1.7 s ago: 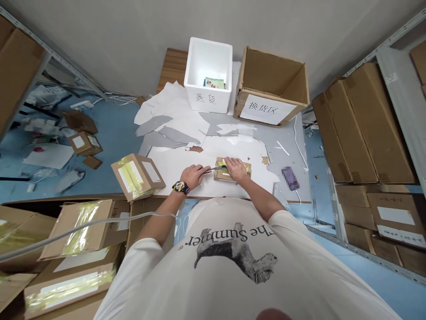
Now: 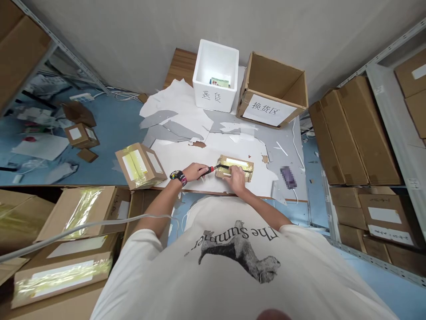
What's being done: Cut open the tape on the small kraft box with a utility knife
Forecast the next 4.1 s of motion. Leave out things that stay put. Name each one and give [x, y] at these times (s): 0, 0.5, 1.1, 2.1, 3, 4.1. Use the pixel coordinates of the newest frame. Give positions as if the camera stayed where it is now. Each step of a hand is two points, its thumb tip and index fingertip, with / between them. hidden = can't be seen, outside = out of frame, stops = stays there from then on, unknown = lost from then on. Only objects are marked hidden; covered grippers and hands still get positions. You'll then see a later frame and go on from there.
red and black utility knife: [210, 169] [212, 165] [214, 175] [193, 168] [193, 168] hidden
left hand: [211, 169]/[210, 174] [208, 165]/[209, 166] [212, 173]/[213, 176] [223, 166]/[218, 162] [218, 172]/[219, 170] unknown
right hand: [225, 175]/[227, 170] [224, 174]/[225, 170] [228, 174]/[228, 174] [246, 158]/[245, 160] [249, 182]/[248, 177] [246, 162]/[246, 158]

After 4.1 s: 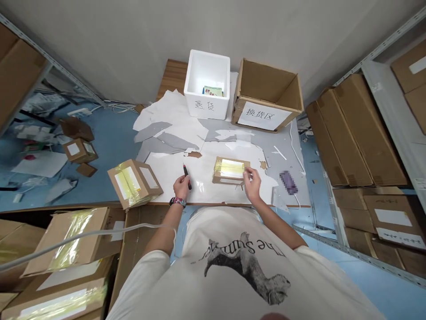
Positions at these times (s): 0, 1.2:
right hand: [243, 172]/[243, 167] [229, 171]/[227, 170]

